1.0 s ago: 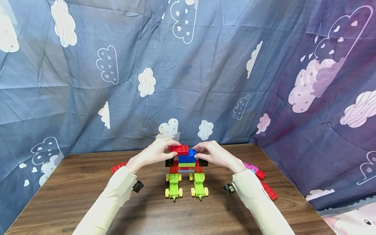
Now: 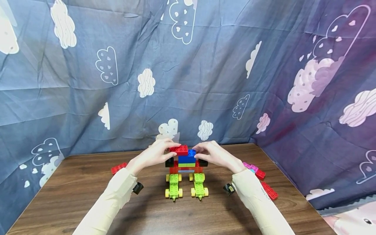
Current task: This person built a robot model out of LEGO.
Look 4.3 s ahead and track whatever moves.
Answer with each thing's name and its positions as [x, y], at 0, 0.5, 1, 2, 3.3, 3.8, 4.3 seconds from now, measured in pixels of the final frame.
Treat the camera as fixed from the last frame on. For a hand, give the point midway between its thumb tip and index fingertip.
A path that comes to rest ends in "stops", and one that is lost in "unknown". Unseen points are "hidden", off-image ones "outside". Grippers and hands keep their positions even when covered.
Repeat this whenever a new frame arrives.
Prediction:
right hand: [199, 155] [199, 154] [199, 155] [199, 155] [209, 156] [230, 158] [256, 168]

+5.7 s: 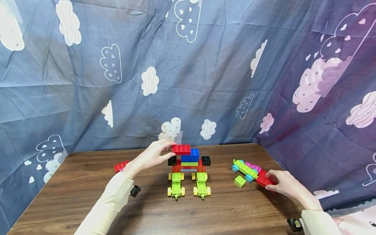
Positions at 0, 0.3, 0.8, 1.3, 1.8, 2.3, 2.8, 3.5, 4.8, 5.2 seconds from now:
red 2x4 brick: [266, 183] [257, 175] [239, 162] [223, 153] [212, 149] [203, 148] [200, 148] stops
right hand: [271, 183] [263, 175] [244, 163] [228, 154] [217, 150] [209, 150] [205, 150] [201, 150] stops

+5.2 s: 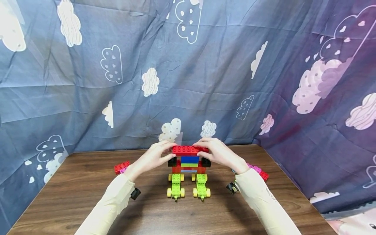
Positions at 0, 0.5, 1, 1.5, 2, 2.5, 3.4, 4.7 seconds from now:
red 2x4 brick: [122, 167] [122, 167] [122, 167] [122, 167] [122, 167] [123, 167] [123, 164] [150, 140]
left hand: [183, 152] [183, 152] [180, 150] [153, 147] [128, 161] [122, 170] [124, 167] [149, 142]

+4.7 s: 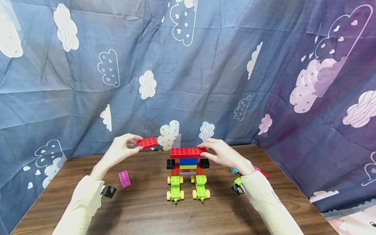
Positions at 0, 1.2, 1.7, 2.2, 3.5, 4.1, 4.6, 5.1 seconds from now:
red 2x4 brick: [147, 143] [183, 144] [187, 146] stops
left hand: [147, 144] [184, 144] [188, 147] stops

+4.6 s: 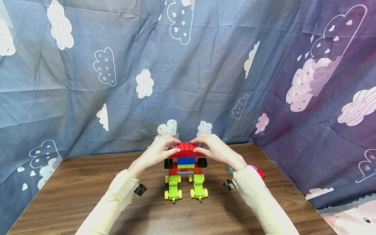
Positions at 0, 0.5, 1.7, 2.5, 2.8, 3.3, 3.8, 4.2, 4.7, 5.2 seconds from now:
pink 2x2 brick: hidden hidden hidden [123, 182] [123, 182] [123, 182] [124, 181] [129, 182] [131, 183] [134, 184]
left hand: [186, 147] [187, 148] [187, 148] [165, 149] [154, 155] [140, 172] [136, 181] [141, 181] [140, 183] [144, 182]

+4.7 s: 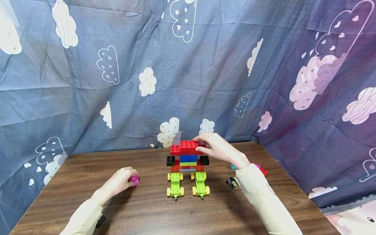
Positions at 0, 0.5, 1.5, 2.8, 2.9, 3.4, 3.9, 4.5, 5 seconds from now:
pink 2x2 brick: [134, 180] [137, 181] [142, 174] [157, 146] [158, 145] [165, 144] [168, 144] stops
left hand: [143, 180] [146, 179] [148, 173] [163, 146] [165, 145] [172, 144] [174, 145] stops
right hand: [200, 146] [200, 146] [197, 145] [189, 146] stops

